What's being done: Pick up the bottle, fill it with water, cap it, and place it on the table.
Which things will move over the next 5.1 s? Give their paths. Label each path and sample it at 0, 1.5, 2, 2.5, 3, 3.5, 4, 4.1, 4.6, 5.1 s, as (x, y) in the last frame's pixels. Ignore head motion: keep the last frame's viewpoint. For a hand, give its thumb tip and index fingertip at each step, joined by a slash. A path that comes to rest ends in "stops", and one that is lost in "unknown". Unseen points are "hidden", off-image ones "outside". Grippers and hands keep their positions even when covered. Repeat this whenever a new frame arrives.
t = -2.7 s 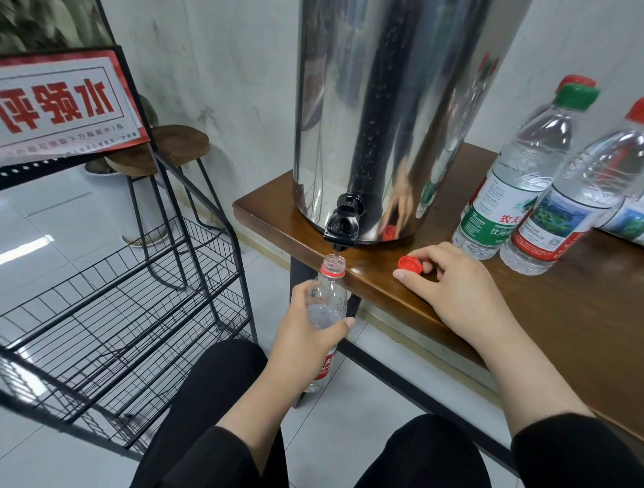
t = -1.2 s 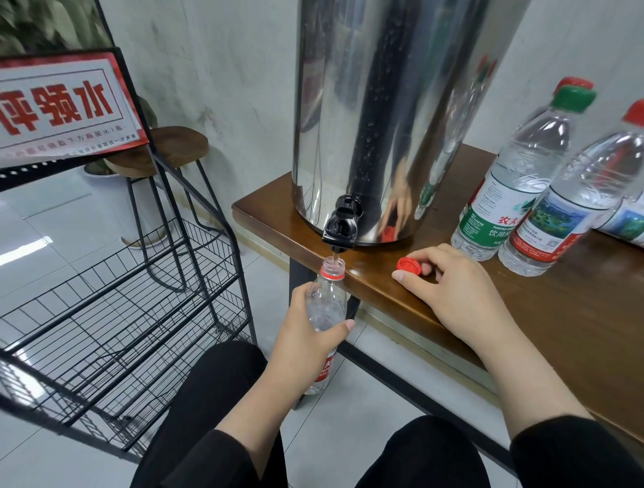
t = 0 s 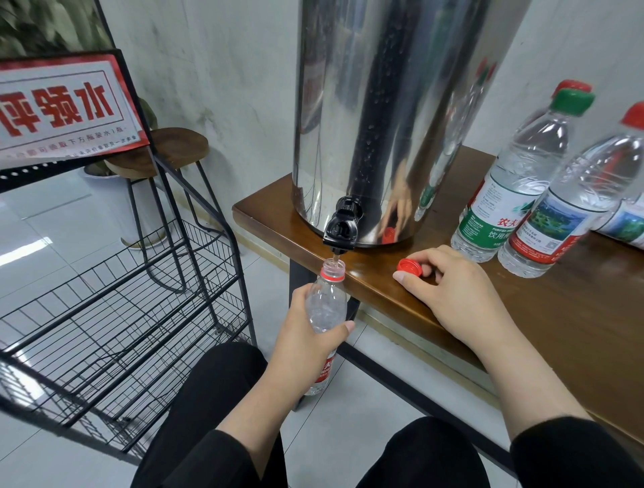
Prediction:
red bottle cap: (410, 268) (433, 225) (381, 244) (382, 246) (376, 245) (376, 243) (375, 244) (374, 244) (410, 242) (443, 240)
black dispenser tap lever: (341, 230) (341, 230) (347, 230) (347, 235) (347, 234) (345, 233) (345, 234) (346, 234) (349, 192) (352, 189)
left hand: (353, 319)/(323, 284) (352, 319)/(323, 283) (353, 320)/(324, 285) (354, 322)/(324, 284) (355, 321)/(324, 284) (355, 321)/(324, 284) (355, 322)/(324, 285) (355, 322)/(324, 285) (354, 323)/(324, 285) (361, 334)/(336, 288)
right hand: (398, 272)/(405, 259) (393, 217)/(397, 236) (324, 263)/(327, 203) (336, 251)/(325, 220) (335, 253)/(322, 215) (333, 252)/(322, 217) (336, 251)/(324, 217) (336, 248)/(324, 218) (343, 187)/(340, 204) (442, 216)/(413, 201)

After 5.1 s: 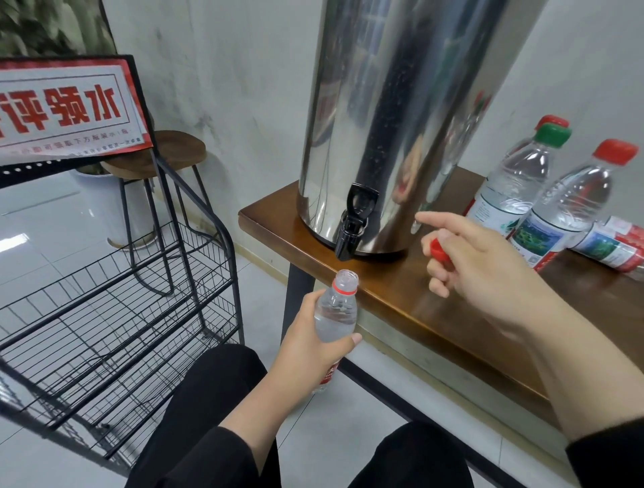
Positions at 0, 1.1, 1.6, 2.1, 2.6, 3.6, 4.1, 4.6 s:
clear plastic bottle with red label: (332, 330) (556, 271) (540, 270) stops
red bottle cap: (440, 251) outside (612, 176) (600, 182) (610, 180) (613, 179) (601, 182) (602, 182)
left hand: (360, 336)/(337, 293) (624, 285)/(594, 216) (599, 278)/(564, 220) (598, 285)/(559, 221) (598, 283)/(560, 221) (593, 285)/(560, 222) stops
right hand: (439, 229)/(414, 215) outside (617, 164)/(582, 139) outside/(604, 138) (608, 179)/(630, 149) (613, 168)/(615, 154) outside/(583, 164) outside/(588, 178)

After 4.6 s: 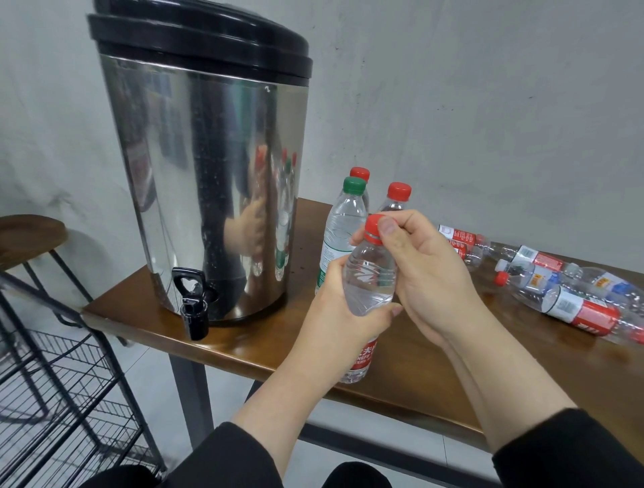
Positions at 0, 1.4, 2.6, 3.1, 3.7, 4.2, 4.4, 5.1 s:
clear plastic bottle with red label: (365, 300) (364, 296) (370, 265) stops
red bottle cap: (376, 225) (379, 227) (385, 207) stops
clear plastic bottle with red label: (572, 308) (572, 308) (572, 308) (541, 303) (491, 353) (274, 487) outside outside
red bottle cap: (501, 279) (501, 279) (501, 279) (487, 280) (462, 249) (319, 341) (261, 358) (236, 366)
left hand: (400, 306)/(369, 259) (380, 346)/(351, 294) (478, 330)/(475, 311) (479, 327)/(468, 307) (495, 331)/(467, 301) (325, 455)/(296, 387) (272, 470)/(232, 406) (235, 475)/(211, 415)
right hand: (380, 224)/(365, 225) (371, 252)/(371, 223) (521, 317)/(547, 289) (526, 317)/(545, 292) (470, 354)/(472, 302) (294, 313)/(315, 350) (213, 347)/(259, 369) (187, 357)/(236, 385)

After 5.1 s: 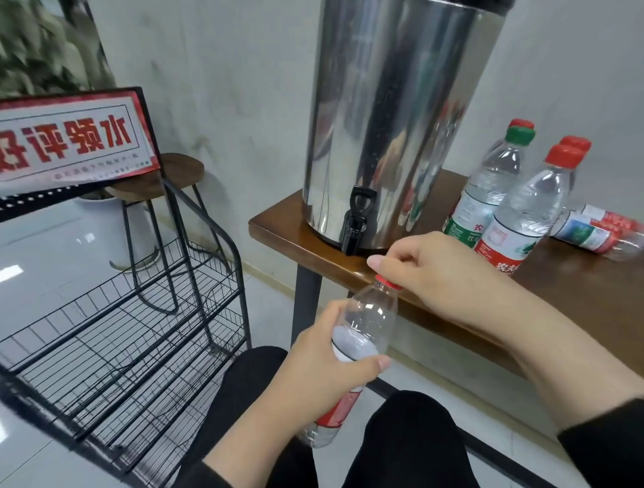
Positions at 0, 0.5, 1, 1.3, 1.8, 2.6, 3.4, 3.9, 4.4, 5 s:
clear plastic bottle with red label: (351, 360) (350, 350) (326, 322) (328, 314) (332, 310) (337, 314) stops
red bottle cap: (388, 279) (387, 251) (384, 222) (382, 206) hidden hidden (430, 282) stops
black dispenser tap lever: (363, 201) (363, 201) (363, 201) (363, 199) (351, 216) (348, 237) stops
left hand: (386, 357)/(367, 309) (378, 358)/(366, 308) (352, 325)/(331, 291) (353, 316)/(329, 280) (356, 314)/(334, 280) (357, 323)/(336, 286) stops
right hand: (367, 255)/(397, 289) (380, 253)/(376, 260) (397, 182)/(384, 198) (344, 202)/(355, 202) (348, 218)/(353, 217) (427, 244)/(424, 281) stops

